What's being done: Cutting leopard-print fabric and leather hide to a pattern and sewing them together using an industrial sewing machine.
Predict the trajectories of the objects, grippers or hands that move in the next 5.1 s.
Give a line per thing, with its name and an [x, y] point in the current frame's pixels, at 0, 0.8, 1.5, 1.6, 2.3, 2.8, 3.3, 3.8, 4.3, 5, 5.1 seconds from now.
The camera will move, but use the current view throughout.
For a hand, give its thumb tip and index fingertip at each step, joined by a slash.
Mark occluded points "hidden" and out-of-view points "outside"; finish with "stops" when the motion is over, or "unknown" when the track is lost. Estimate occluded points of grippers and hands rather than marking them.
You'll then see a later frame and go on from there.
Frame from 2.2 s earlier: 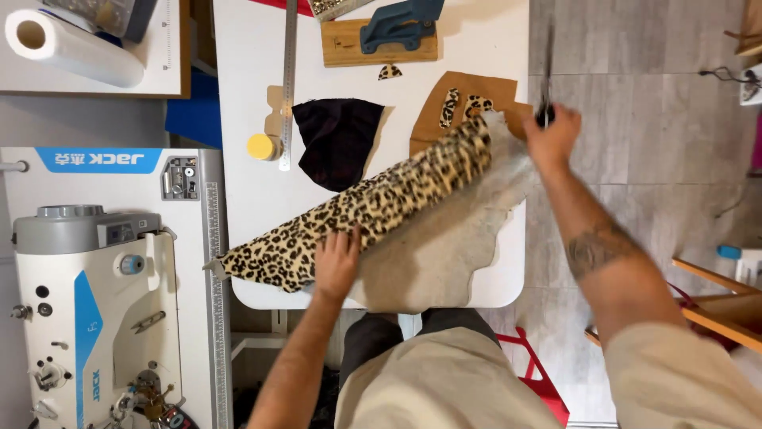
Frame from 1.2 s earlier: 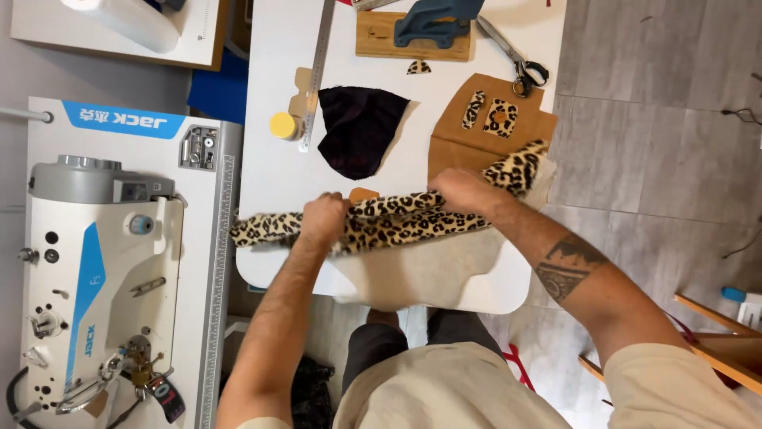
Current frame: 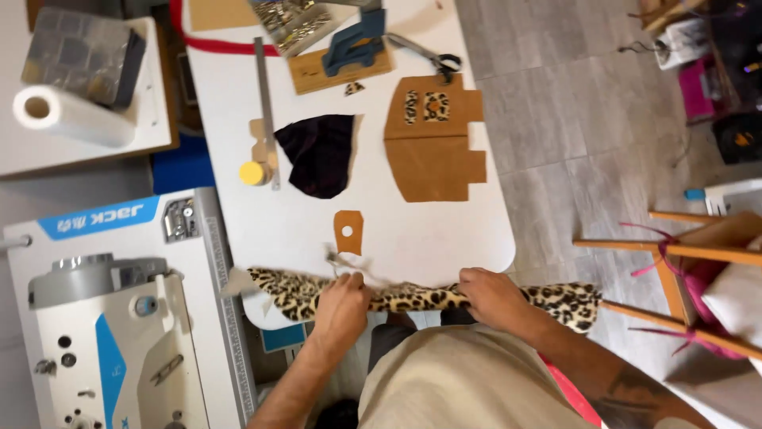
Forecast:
leopard-print hide: [417, 298] [647, 305] [680, 102] [691, 58] outside outside outside outside outside outside outside
left hand: [359, 298]/[365, 298] [622, 300]/[593, 304] [691, 83]/[656, 89] [691, 37]/[656, 45] outside outside outside outside outside outside outside
right hand: [470, 302]/[468, 295] [670, 298]/[657, 305] [736, 142]/[708, 132] [754, 98]/[718, 86] outside outside outside outside outside outside outside

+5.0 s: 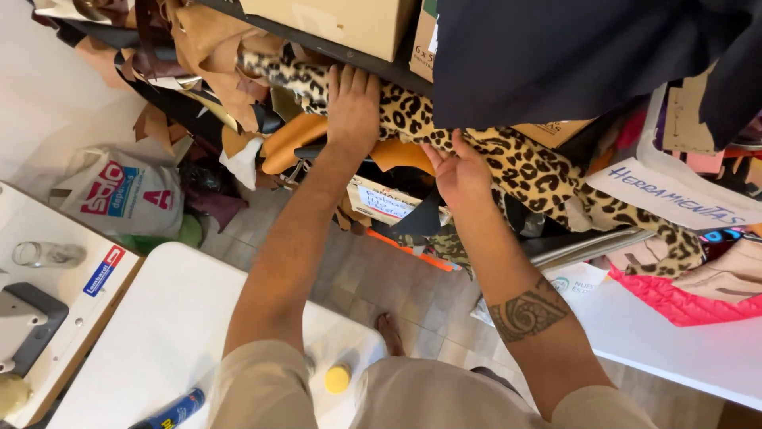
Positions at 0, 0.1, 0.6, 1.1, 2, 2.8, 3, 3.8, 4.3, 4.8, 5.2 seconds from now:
leopard-print hide: [476, 145] [475, 143] [476, 136] [481, 160] [479, 133] hidden hidden hidden hidden hidden hidden
left hand: [373, 106]/[376, 76] [374, 130]/[378, 74] [447, 164]/[440, 123] [442, 206]/[431, 175] unknown
right hand: [457, 132]/[455, 131] [456, 130]/[455, 127] [485, 179]/[485, 166] [520, 332]/[514, 332] [510, 139]/[506, 129] unknown

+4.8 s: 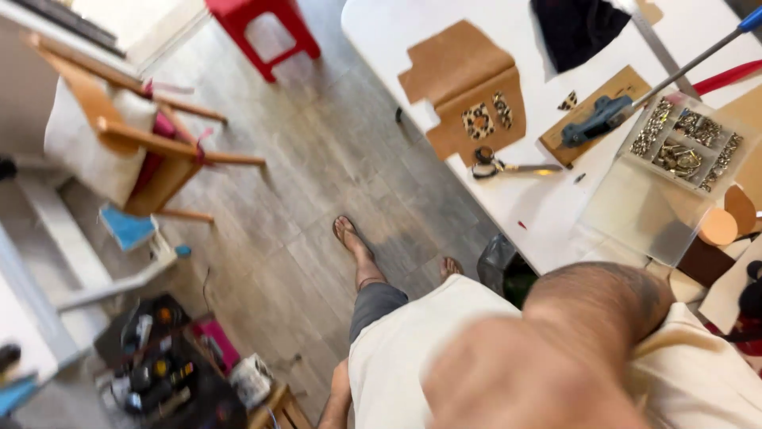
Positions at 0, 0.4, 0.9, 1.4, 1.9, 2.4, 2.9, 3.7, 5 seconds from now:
left hand: [354, 356]/[353, 354] [255, 248]/[254, 242] [272, 128]/[277, 122] [295, 54]/[298, 56] outside outside [330, 6]/outside outside outside
right hand: [450, 327]/[464, 336] [453, 216]/[456, 222] [434, 204]/[433, 211] [439, 191]/[434, 194] [350, 167]/[348, 165] [381, 195]/[377, 196] [430, 196]/[430, 197] [355, 67]/[351, 72] outside

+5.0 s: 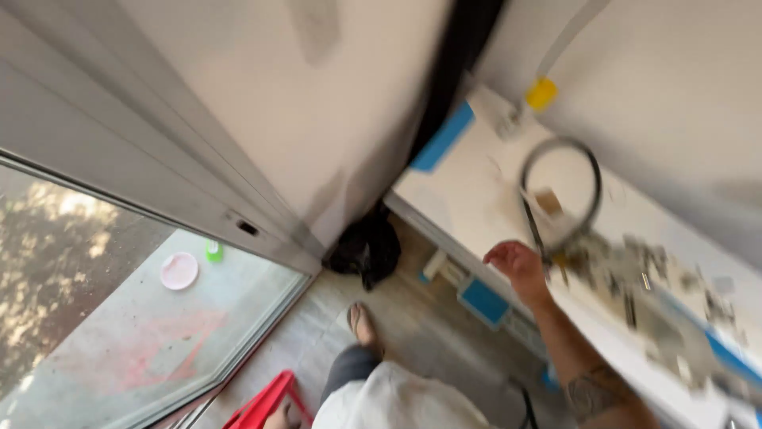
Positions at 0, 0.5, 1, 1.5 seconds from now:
long roll of black material: [456, 66] [471, 8] [450, 63] [385, 122]
left hand: [292, 404]/[253, 396] [313, 357]/[296, 348] [382, 416]/[361, 422] [377, 379]/[351, 377]
right hand: [494, 264]/[494, 257] [486, 18]/[495, 7] [467, 42]/[481, 15] [385, 107]/[404, 73]

